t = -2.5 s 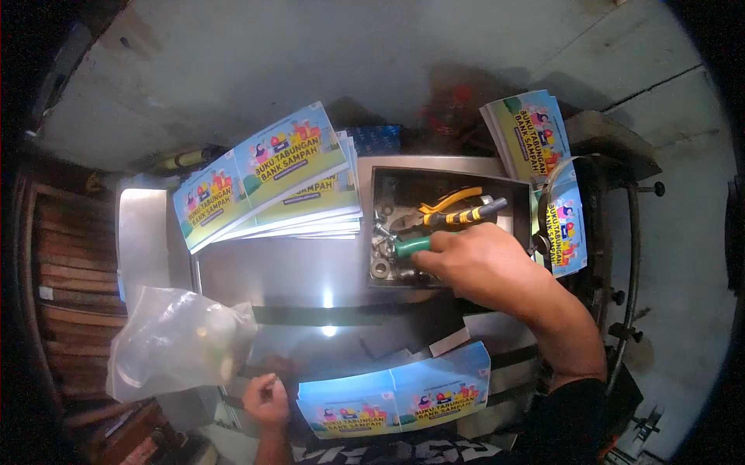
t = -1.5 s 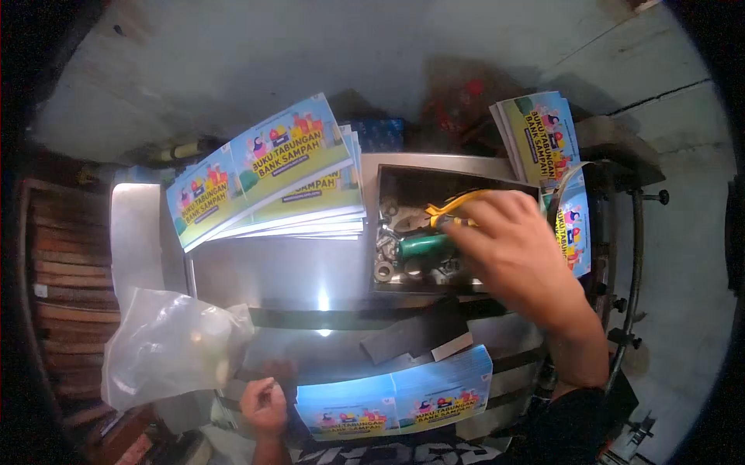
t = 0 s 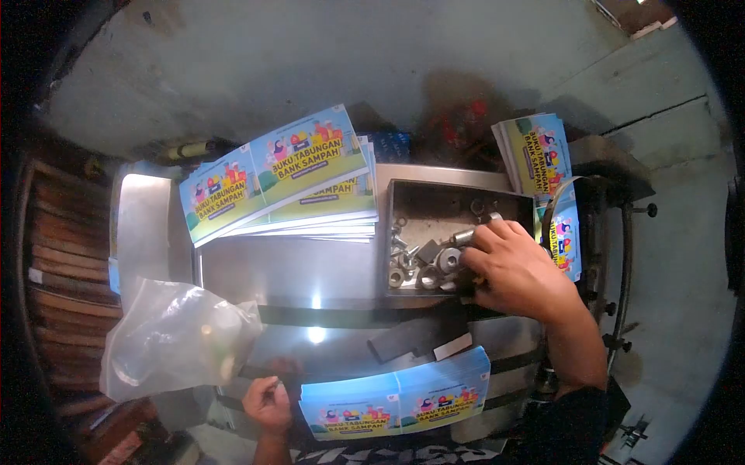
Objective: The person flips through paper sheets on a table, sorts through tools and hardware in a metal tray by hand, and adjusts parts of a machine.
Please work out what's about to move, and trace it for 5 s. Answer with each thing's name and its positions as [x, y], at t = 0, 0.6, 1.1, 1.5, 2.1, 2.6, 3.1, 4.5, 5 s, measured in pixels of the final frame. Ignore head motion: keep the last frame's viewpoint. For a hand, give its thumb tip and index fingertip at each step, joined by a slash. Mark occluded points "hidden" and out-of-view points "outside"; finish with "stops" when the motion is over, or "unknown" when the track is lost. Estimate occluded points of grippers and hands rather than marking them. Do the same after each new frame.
yellow-handled pliers: [473, 287] [481, 280] [481, 280] [481, 280] [481, 280] [481, 280] [475, 282] [485, 216] [485, 218]
cylindrical metal part: [466, 236] [466, 236] [466, 236] [472, 239] [519, 179] [455, 216] [451, 233] stops
left hand: [280, 386]/[274, 380] [279, 386]/[274, 380] [279, 386]/[274, 380] [280, 386]/[274, 380] [280, 387]/[274, 381] [280, 387]/[275, 380] [280, 387]/[275, 380] [280, 390]/[273, 384] [279, 403]/[274, 395]
right hand: [482, 290]/[475, 262] [489, 254]/[479, 224] [506, 242]/[491, 211] [494, 244]/[495, 229] [529, 199]/[526, 177] [490, 221]/[486, 211] [500, 284]/[495, 246] [529, 248]/[524, 207] [540, 412]/[539, 406]

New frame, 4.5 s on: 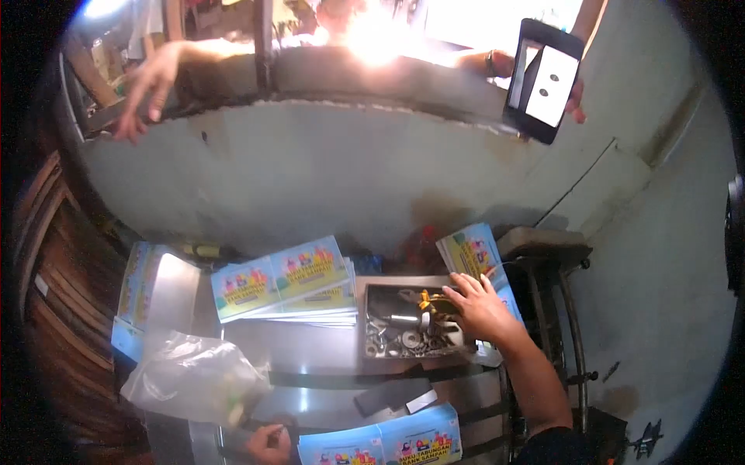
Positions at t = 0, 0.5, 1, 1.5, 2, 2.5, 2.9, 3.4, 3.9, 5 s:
clear plastic bag of parts: [196, 379] [196, 379] [196, 379] [196, 379] [196, 379] [196, 379] [196, 379] [201, 387] outside [192, 457]
left hand: [283, 433]/[278, 429] [283, 440]/[278, 434] [280, 437]/[278, 431] [335, 425]/[330, 415] [417, 341]/[413, 328] [301, 441]/[294, 433] outside outside outside outside/[175, 444]
right hand: [461, 313]/[452, 288] [495, 419]/[496, 419] [484, 450]/[507, 436] [485, 448]/[511, 434] [488, 441]/[510, 428] [489, 441]/[508, 428] [489, 446]/[510, 437] [203, 389]/[217, 376] outside/[199, 462] [257, 441]/[225, 422]

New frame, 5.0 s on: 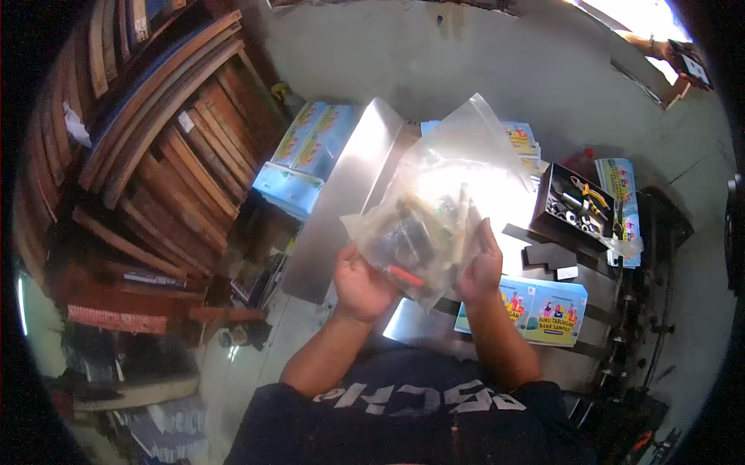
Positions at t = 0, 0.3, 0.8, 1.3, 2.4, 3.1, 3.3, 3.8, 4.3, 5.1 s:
clear plastic bag of parts: [433, 212] [440, 191] [517, 214] [563, 273] hidden hidden hidden hidden hidden hidden
left hand: [352, 239]/[388, 216] [358, 226]/[396, 222] [380, 260]/[388, 250] [414, 303]/[415, 287] outside outside outside outside outside outside
right hand: [489, 218]/[459, 200] [473, 220]/[449, 197] [536, 204]/[537, 196] [578, 373]/[572, 364] [262, 442]/[265, 441] [173, 456]/[173, 451] [177, 442]/[178, 439] [166, 441]/[167, 438] unknown

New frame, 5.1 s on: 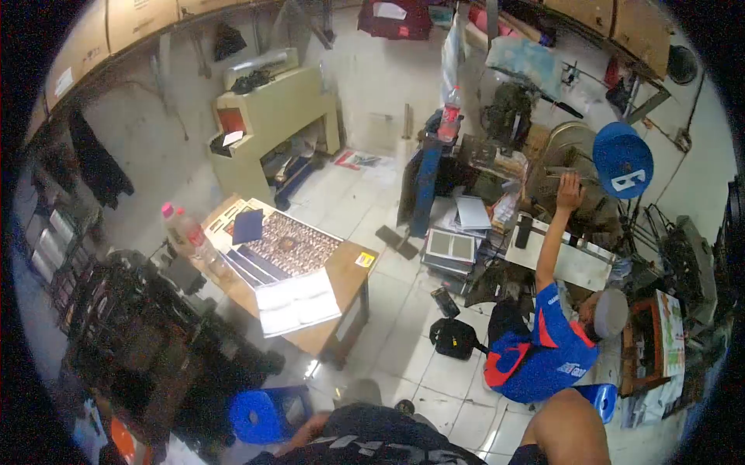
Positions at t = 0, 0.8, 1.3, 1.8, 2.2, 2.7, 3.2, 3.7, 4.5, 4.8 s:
left hand: [335, 417]/[334, 416] [384, 232]/[383, 238] [407, 212]/[406, 215] [415, 223]/[415, 227] [418, 220]/[415, 224] [461, 204]/[459, 207] [505, 158]/[506, 156] stops
right hand: [554, 418]/[595, 384] [464, 212]/[475, 208] [468, 220]/[474, 222] [462, 239]/[466, 242] [459, 232]/[459, 236] [484, 194]/[481, 197] [521, 160]/[519, 161] [513, 174]/[510, 174] [508, 182]/[505, 182] [505, 184]/[502, 185]

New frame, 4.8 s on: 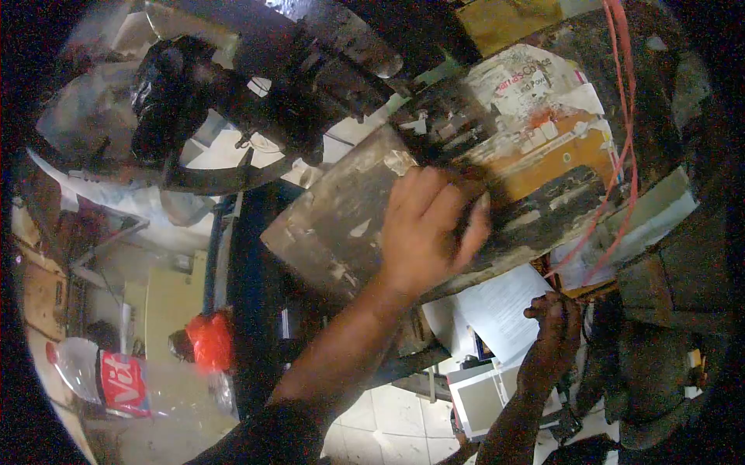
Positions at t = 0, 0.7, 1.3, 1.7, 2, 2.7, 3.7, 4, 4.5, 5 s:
small thin metal piece: hidden hidden [375, 90] [391, 83] [372, 87] [403, 358] hidden hidden hidden hidden
left hand: [476, 204]/[469, 191] [455, 207]/[435, 200] [352, 91]/[377, 67] [368, 92]/[385, 61] [349, 81]/[371, 57] [395, 366]/[421, 364] [343, 240]/[348, 236] [336, 246]/[343, 240] stops
right hand: [557, 304]/[546, 298] outside outside/[287, 20] outside/[280, 21] outside/[292, 18] outside [523, 145]/[534, 119] [533, 145]/[539, 123] [534, 146]/[538, 126] [537, 148]/[538, 131]

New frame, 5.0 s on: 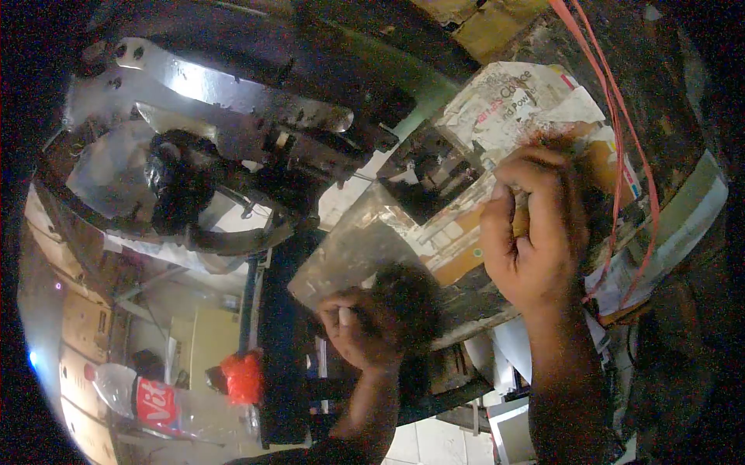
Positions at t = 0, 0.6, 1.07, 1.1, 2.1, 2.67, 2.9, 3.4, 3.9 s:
left hand: [345, 302]/[350, 295] [344, 304]/[352, 301] [343, 309]/[352, 298] [343, 310]/[351, 298] [344, 308]/[353, 297] [361, 308]/[361, 301] [374, 307]/[366, 296] [381, 309]/[371, 295] [380, 310]/[369, 291]

